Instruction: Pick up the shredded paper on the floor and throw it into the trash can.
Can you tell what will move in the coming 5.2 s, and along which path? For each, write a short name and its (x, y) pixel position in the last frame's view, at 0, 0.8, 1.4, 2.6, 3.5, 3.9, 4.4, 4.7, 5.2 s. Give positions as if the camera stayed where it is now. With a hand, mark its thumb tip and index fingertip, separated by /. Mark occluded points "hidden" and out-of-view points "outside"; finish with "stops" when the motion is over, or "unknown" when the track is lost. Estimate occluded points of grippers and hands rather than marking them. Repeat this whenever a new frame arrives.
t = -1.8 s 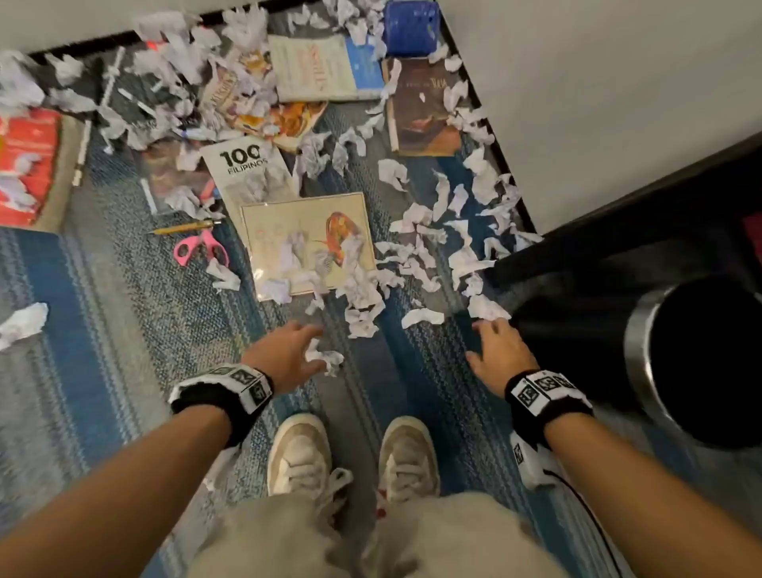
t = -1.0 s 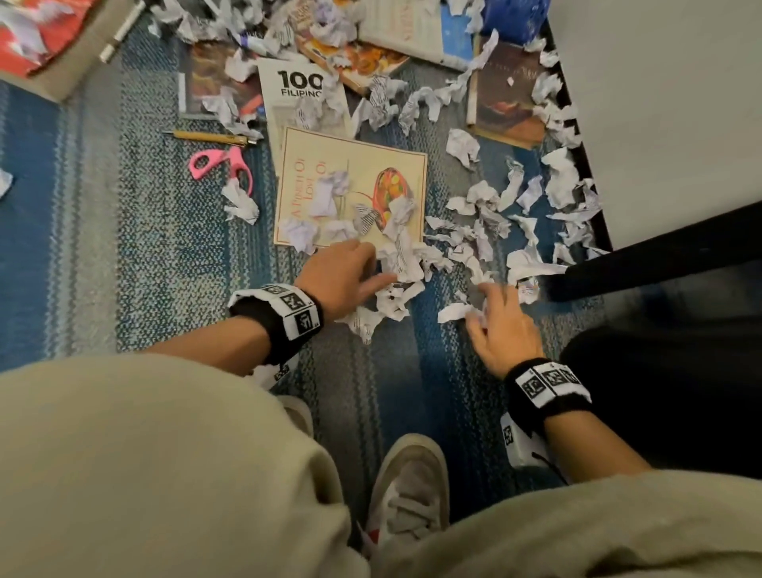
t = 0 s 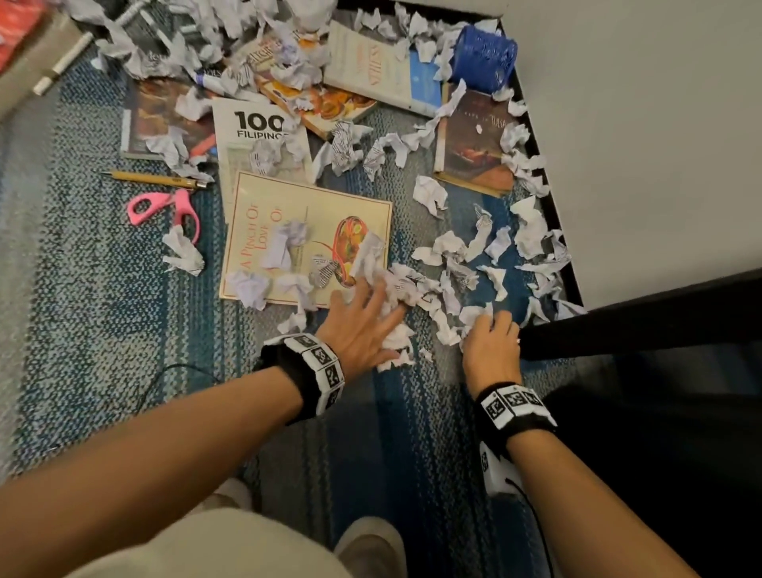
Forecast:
bunch of crumpled white paper scraps: (419, 304) (362, 288) (429, 322) outside outside hidden hidden hidden hidden
left hand: (401, 356)/(398, 298) (324, 289)/(307, 256) (385, 320)/(420, 290) outside outside outside (339, 275)/(328, 258) (259, 314)/(254, 283) (367, 290)/(357, 275)
right hand: (470, 352)/(478, 346) (394, 284)/(412, 273) (449, 307)/(458, 282) outside outside outside (424, 322)/(439, 293) (404, 363)/(417, 313) (475, 322)/(468, 307)

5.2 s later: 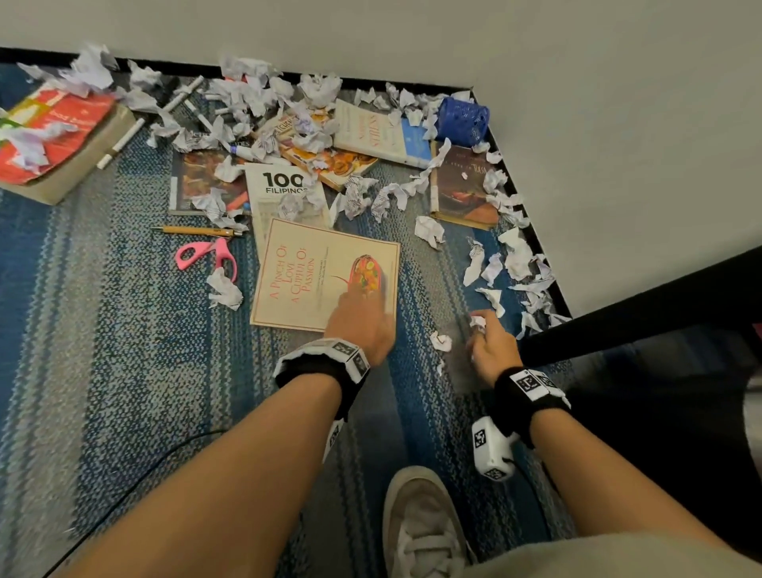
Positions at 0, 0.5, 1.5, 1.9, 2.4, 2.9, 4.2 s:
bunch of crumpled white paper scraps: (512, 265) (512, 265) (512, 265) (511, 270) (510, 265) (493, 256) (470, 266)
left hand: (385, 311)/(374, 300) (439, 353)/(436, 340) (479, 274)/(467, 272) (504, 296)/(500, 258) (465, 260)/(469, 252) (452, 251)/(460, 242) (456, 242)/(445, 252)
right hand: (478, 335)/(470, 323) (490, 338)/(495, 343) (508, 293)/(516, 293) (508, 306)/(521, 307) (529, 301)/(533, 300) (512, 250)/(545, 236) (483, 253)/(501, 277)

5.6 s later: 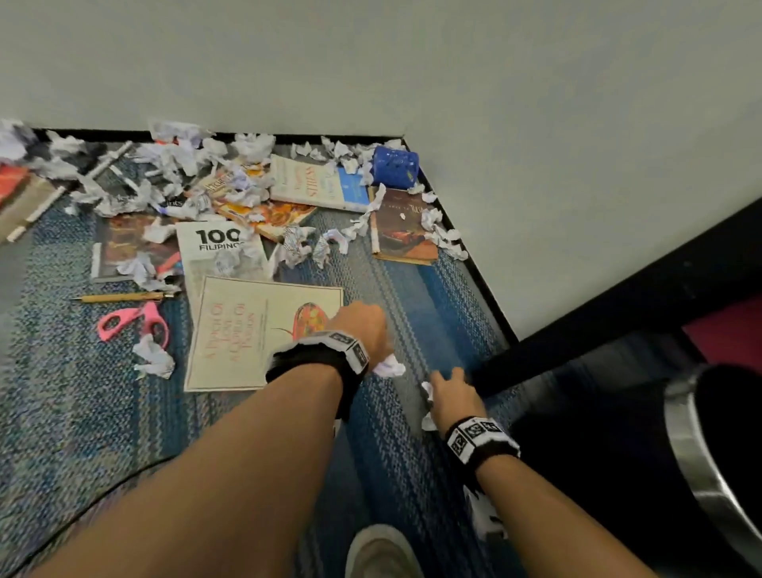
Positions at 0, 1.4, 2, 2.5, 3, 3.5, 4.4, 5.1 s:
bunch of crumpled white paper scraps: (399, 374) (751, 517) hidden hidden hidden hidden hidden hidden
left hand: (389, 346)/(369, 343) outside (377, 442)/(371, 420) (357, 367)/(345, 368) (296, 314)/(283, 312) (89, 315)/(75, 304) (172, 283)/(148, 263) (252, 224)/(247, 216)
right hand: (435, 407)/(439, 386) outside (453, 423)/(448, 397) (452, 409)/(457, 408) (382, 339)/(365, 328) (154, 302)/(170, 286) (227, 260)/(235, 249) (295, 212)/(326, 209)

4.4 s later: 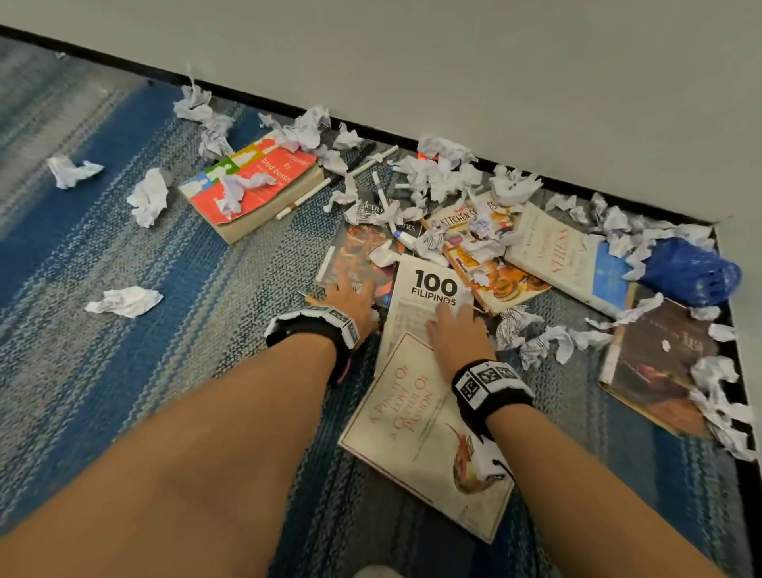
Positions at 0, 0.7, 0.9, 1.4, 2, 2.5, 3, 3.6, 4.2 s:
bunch of crumpled white and printed paper scraps: (520, 330) (506, 334) (502, 332) (544, 328) (557, 332) (571, 314) (648, 327) (725, 359) (706, 397)
left hand: (374, 318)/(364, 285) (478, 296)/(477, 282) (489, 333)/(479, 298) (515, 348)/(515, 336) (524, 333)/(536, 321) (526, 324)/(540, 317) (484, 258)/(504, 233) (504, 274)/(505, 259) (542, 384)/(551, 353)
right hand: (433, 319)/(444, 306) (533, 301)/(570, 306) (489, 340)/(528, 318) (588, 314)/(599, 291) (569, 336)/(580, 335) (582, 325)/(596, 321) (636, 346)/(662, 342) (714, 367)/(755, 339) (687, 410)/(709, 413)

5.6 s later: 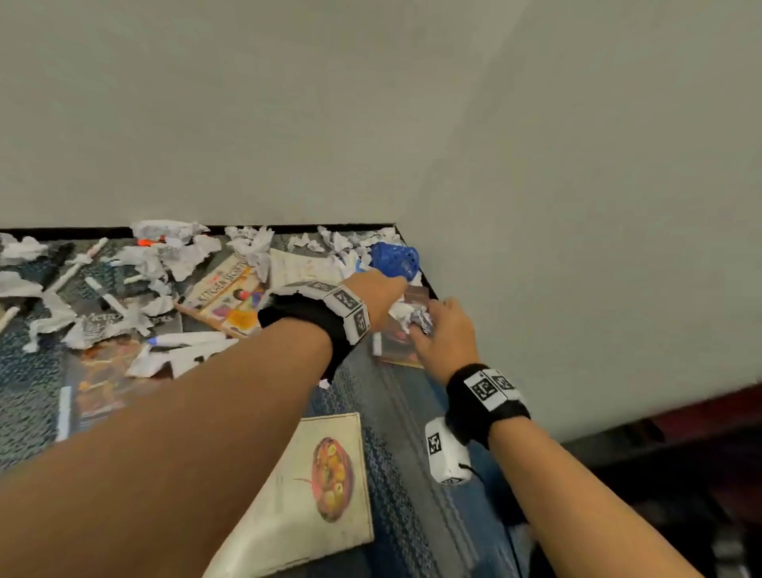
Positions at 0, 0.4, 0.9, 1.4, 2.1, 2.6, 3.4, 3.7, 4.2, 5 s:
bunch of crumpled white and printed paper scraps: (411, 316) (757, 479) outside outside hidden hidden hidden hidden hidden hidden
handful of white paper scraps: (345, 250) (345, 250) (345, 250) (345, 250) (345, 250) (345, 250) (345, 250) (341, 248) (335, 245) (328, 277)
handful of white paper scraps: hidden (439, 324) (439, 324) (439, 324) (439, 324) (439, 324) (434, 307) (432, 307) (431, 298) (413, 284)
white and blue Stopping Stress book: (304, 271) (304, 271) (304, 271) (304, 271) (304, 271) (304, 271) (304, 271) (304, 271) (304, 271) (265, 297)
left hand: (386, 312)/(393, 291) (739, 471)/(737, 451) outside outside (356, 311)/(350, 309) (328, 381)/(324, 366) (332, 288)/(334, 282) (350, 249)/(341, 252) (365, 241)/(353, 231) (342, 273)/(334, 262)
right hand: (411, 327)/(421, 326) (690, 459)/(715, 481) outside outside (459, 333)/(464, 335) (398, 352)/(400, 340) (438, 311)/(437, 308) (431, 306)/(425, 300) (428, 298)/(423, 292) (407, 282)/(413, 278)

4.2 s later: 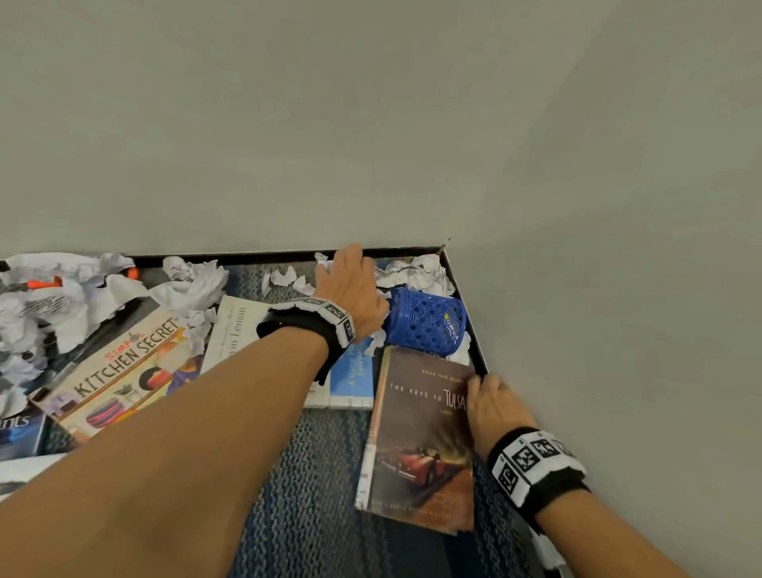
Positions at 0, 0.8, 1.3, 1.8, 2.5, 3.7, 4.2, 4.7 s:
handful of white paper scraps: (351, 280) (340, 323) (341, 312) (350, 307) (332, 316) (287, 285) (294, 298) (295, 300)
handful of white paper scraps: (488, 391) (461, 360) (463, 370) (499, 457) (492, 424) (413, 266) (411, 272) (412, 263)
white and blue Stopping Stress book: (292, 355) (202, 381) (184, 386) stops
brown Keys to Tulsa book: (420, 437) (420, 437) (411, 462) (416, 444) stops
left hand: (382, 293)/(365, 274) (342, 338)/(337, 315) (351, 340)/(383, 297) (370, 333)/(375, 313) (340, 345)/(341, 330) (291, 299)/(277, 266) (278, 308)/(277, 287) (281, 315)/(280, 293)
right hand: (481, 398)/(475, 380) (449, 361)/(461, 353) (460, 365)/(466, 372) (492, 451)/(500, 449) (494, 432)/(491, 417) (379, 273)/(385, 270) (412, 259)/(436, 250) (406, 234)/(411, 253)

